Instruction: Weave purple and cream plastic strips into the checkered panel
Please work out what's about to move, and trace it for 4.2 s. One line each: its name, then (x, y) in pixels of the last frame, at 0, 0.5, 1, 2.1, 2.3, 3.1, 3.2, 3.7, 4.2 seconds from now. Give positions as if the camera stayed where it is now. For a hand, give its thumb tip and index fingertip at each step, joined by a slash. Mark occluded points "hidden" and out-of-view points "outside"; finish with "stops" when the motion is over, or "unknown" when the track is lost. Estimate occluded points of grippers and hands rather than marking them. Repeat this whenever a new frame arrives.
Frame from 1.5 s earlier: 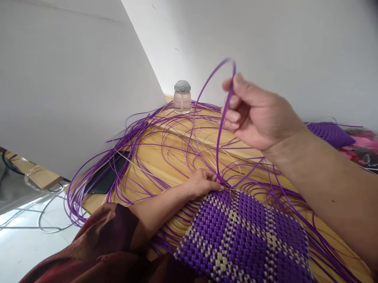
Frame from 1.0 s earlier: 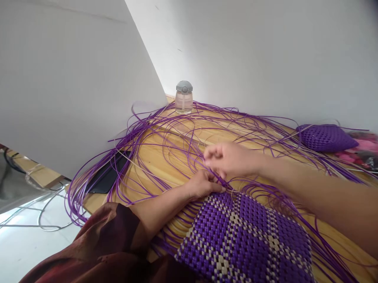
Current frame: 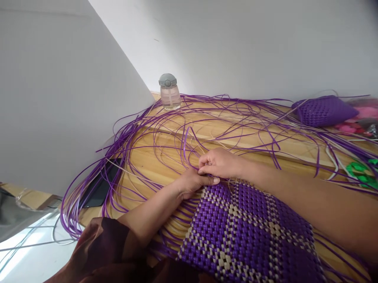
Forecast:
purple and cream checkered woven panel: (249, 230) (249, 231) (251, 232) (249, 231) (249, 232) (244, 233) (243, 234) stops
purple plastic weaving strip: (192, 164) (194, 162) (193, 162) (187, 171) (190, 169) (214, 179) (215, 179) (214, 189) (215, 191)
left hand: (223, 182)/(218, 175) (221, 180)/(218, 172) (220, 178)/(218, 172) (220, 185)/(209, 181) (217, 183)/(212, 177) (216, 181)/(211, 179) (217, 180)/(211, 179) (218, 180)/(211, 180) (220, 182)/(216, 184)
right hand: (201, 172)/(203, 174) (199, 166)/(205, 171) (199, 166)/(202, 170) (200, 172)/(201, 175) (195, 171)/(199, 177) (216, 184)/(220, 188) (217, 187)/(221, 191) (217, 196)/(215, 200) (219, 198)/(216, 198)

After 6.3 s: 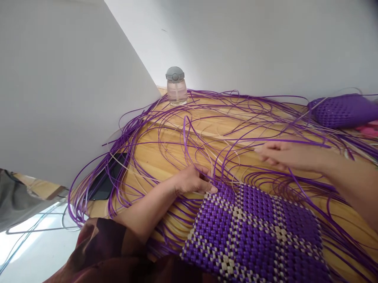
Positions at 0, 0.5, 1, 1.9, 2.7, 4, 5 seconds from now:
purple plastic weaving strip: (260, 141) (221, 154) (214, 169) (218, 176) (216, 177) (217, 176) (223, 176)
left hand: (220, 192)/(212, 187) (221, 192)/(212, 184) (221, 193)/(212, 184) (222, 193)/(215, 186) (223, 191)/(214, 185) (224, 193)/(212, 184) (224, 180)/(214, 183)
right hand: (257, 150)/(259, 159) (219, 166)/(223, 174) (217, 167)/(211, 162) (217, 174)/(216, 177) (216, 177)/(215, 179) (220, 170)/(219, 175) (222, 180)/(225, 186)

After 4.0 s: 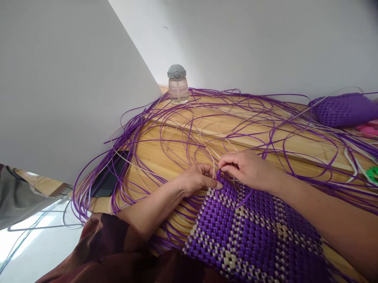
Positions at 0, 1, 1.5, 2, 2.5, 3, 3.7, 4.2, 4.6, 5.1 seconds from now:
purple plastic weaving strip: (220, 173) (225, 173) (227, 174) (228, 176) (231, 193) (225, 170) (237, 182) (233, 181) (230, 181) (226, 180)
left hand: (227, 190)/(215, 181) (227, 177)/(217, 180) (228, 177)/(217, 181) (228, 177)/(213, 181) (228, 177)/(212, 181) (226, 172)/(216, 180) (224, 181)/(214, 180) stops
right hand: (223, 167)/(222, 172) (225, 177)/(228, 183) (226, 178)/(229, 184) (230, 179)/(232, 185) (248, 205)/(236, 196) (227, 169)/(226, 175) (242, 186)/(243, 192) unknown

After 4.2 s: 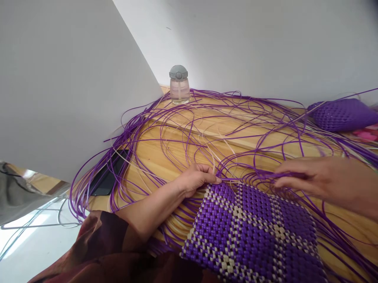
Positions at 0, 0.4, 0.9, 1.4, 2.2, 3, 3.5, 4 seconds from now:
purple plastic weaving strip: (233, 183) (230, 182) (226, 181) (222, 174) (218, 172) (205, 156) (206, 123) (207, 158)
left hand: (223, 182)/(211, 181) (222, 181)/(211, 180) (224, 182)/(212, 180) (226, 181)/(213, 180) (225, 184)/(213, 180) (225, 182)/(221, 177) (225, 181)/(215, 181) (223, 182)/(213, 180)

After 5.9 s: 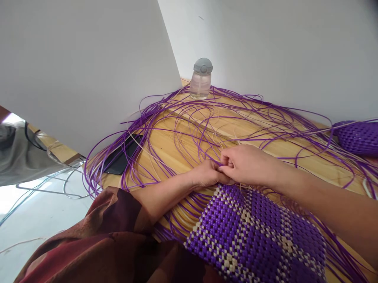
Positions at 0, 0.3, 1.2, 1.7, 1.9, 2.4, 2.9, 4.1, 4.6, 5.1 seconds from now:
purple and cream checkered woven panel: (259, 235) (259, 236) (263, 236) (266, 236) (266, 236) (267, 234) (265, 234) (265, 233) (266, 234) (265, 237)
purple plastic weaving strip: (217, 164) (215, 112) (220, 167) (229, 170) (230, 170) (232, 172) (232, 175) stops
left hand: (235, 184)/(227, 181) (239, 184)/(226, 181) (240, 184)/(230, 182) (239, 170)/(226, 170) (239, 169)/(225, 171) (240, 176)/(228, 174) (236, 179)/(222, 178) (233, 180)/(218, 178) (233, 180)/(224, 176) (239, 182)/(226, 177)
right hand: (224, 167)/(227, 169) (217, 94)/(227, 101) (224, 171)/(226, 173) (223, 168)/(224, 167) (224, 167)/(225, 166) (228, 164)/(228, 166) (235, 179)/(232, 176) (234, 182)/(233, 184) (235, 183)/(241, 183) (235, 181)/(242, 184)

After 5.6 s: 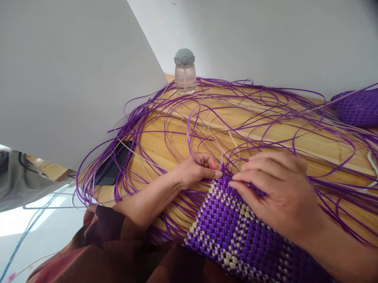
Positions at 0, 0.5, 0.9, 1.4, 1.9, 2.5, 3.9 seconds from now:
purple and cream checkered woven panel: (258, 229) (256, 231) (255, 232) (255, 232) (256, 234) (258, 236) (258, 232)
purple plastic weaving strip: (228, 178) (222, 173) (224, 186) (225, 190) (219, 191) (227, 158) (203, 168)
left hand: (227, 176)/(215, 172) (228, 177)/(214, 172) (228, 175)/(214, 172) (228, 175)/(222, 173) (230, 179)/(220, 175) (230, 178)/(220, 176) (217, 182)/(213, 178)
right hand: (231, 177)/(231, 172) (228, 181)/(232, 187) (229, 197)/(229, 198) (226, 195)/(225, 199) (214, 191)/(216, 201) (221, 159)/(223, 166) (211, 169)/(212, 171)

